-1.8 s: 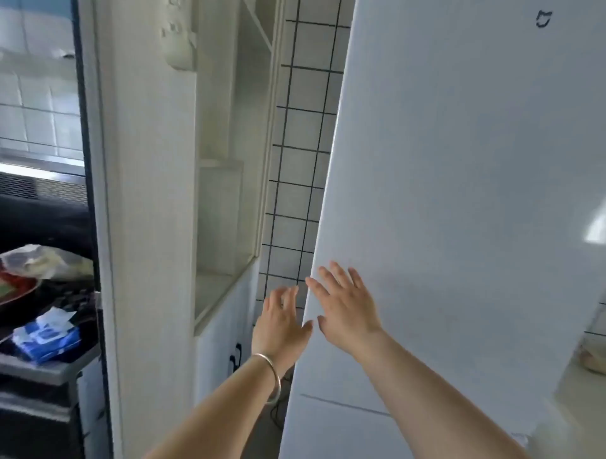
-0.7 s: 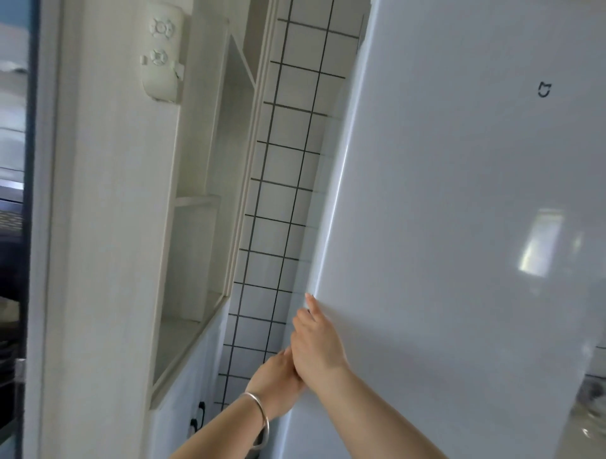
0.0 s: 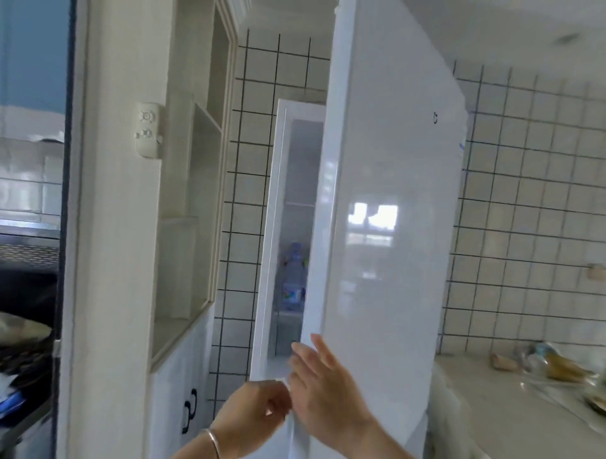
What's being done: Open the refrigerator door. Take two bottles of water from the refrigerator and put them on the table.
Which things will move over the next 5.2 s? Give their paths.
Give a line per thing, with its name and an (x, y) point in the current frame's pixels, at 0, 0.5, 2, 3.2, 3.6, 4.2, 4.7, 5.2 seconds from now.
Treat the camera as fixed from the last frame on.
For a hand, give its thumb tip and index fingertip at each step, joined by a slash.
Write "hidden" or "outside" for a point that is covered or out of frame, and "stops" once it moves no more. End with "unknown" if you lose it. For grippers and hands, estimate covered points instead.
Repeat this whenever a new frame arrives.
white refrigerator door: (383, 237) (561, 296) (575, 277) (535, 276) stops
blue-capped water bottle: (294, 279) (294, 279) (294, 279) (294, 279) (294, 279) (297, 274) (298, 275) (302, 270)
blue-capped water bottle: hidden (316, 284) (316, 284) (316, 284) (316, 284) (316, 277) (316, 278) (327, 277)
left hand: (279, 402)/(294, 411) outside outside (451, 358)/(459, 353) (313, 305)/(311, 289) (308, 274)/(291, 264) (309, 274)/(294, 265) (314, 270)/(296, 257)
right hand: (295, 382)/(294, 377) outside outside (496, 348)/(498, 343) (344, 309)/(348, 299) (309, 275)/(320, 265) (306, 275)/(320, 267) (320, 270)/(331, 263)

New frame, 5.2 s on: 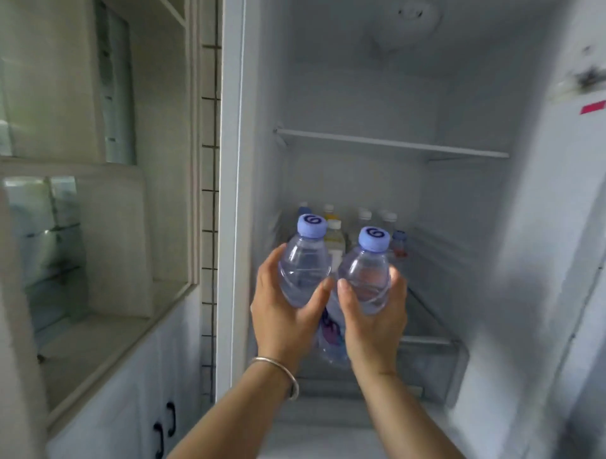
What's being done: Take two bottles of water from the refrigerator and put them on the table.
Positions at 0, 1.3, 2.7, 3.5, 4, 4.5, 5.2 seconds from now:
blue-capped water bottle: (305, 279) hidden outside outside (562, 384) (550, 389) (552, 392)
blue-capped water bottle: (360, 289) hidden outside outside (590, 392) (578, 394) (581, 395)

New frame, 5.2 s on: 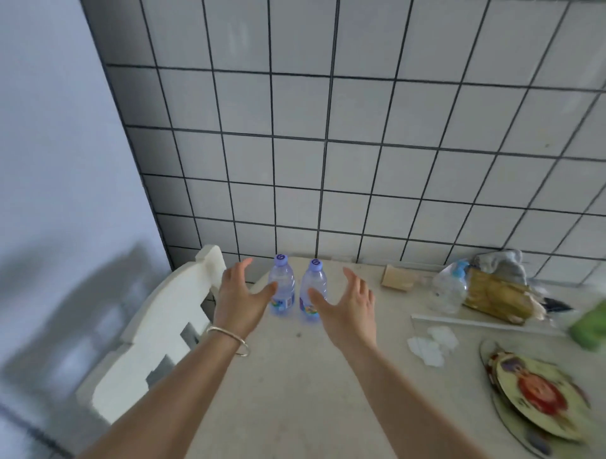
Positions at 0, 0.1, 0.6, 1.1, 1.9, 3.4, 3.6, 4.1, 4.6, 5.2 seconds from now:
left hand: (274, 283)/(252, 259) (272, 306)/(248, 276) unknown
right hand: (310, 288)/(344, 265) (315, 310)/(349, 280) unknown

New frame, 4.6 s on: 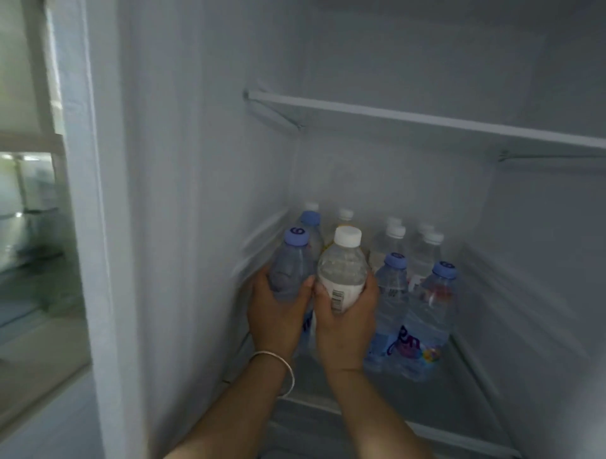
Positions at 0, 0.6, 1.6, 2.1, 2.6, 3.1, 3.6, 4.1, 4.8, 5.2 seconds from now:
blue-capped water bottle: (292, 279) outside hidden hidden hidden hidden outside outside outside outside
white-capped clear water bottle: (341, 282) hidden hidden hidden hidden hidden outside outside outside outside

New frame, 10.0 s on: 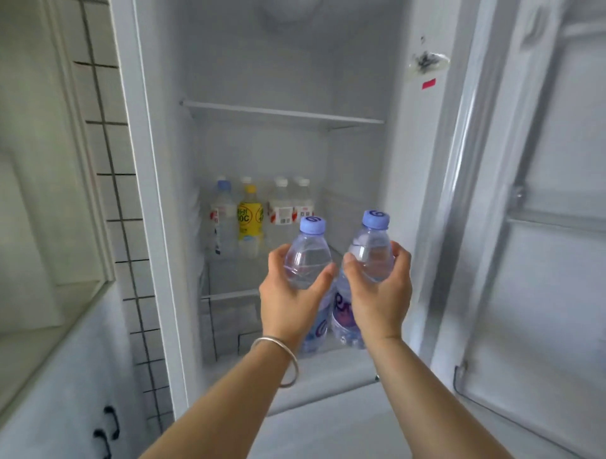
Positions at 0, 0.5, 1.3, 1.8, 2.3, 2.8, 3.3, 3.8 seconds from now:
blue-capped water bottle: (309, 282) (465, 376) hidden outside outside outside (535, 288) (467, 298)
blue-capped water bottle: (365, 278) outside hidden hidden outside outside (558, 288) (484, 294)
left hand: (332, 269)/(303, 252) (528, 358)/(463, 312) unknown
right hand: (345, 254)/(379, 243) outside unknown

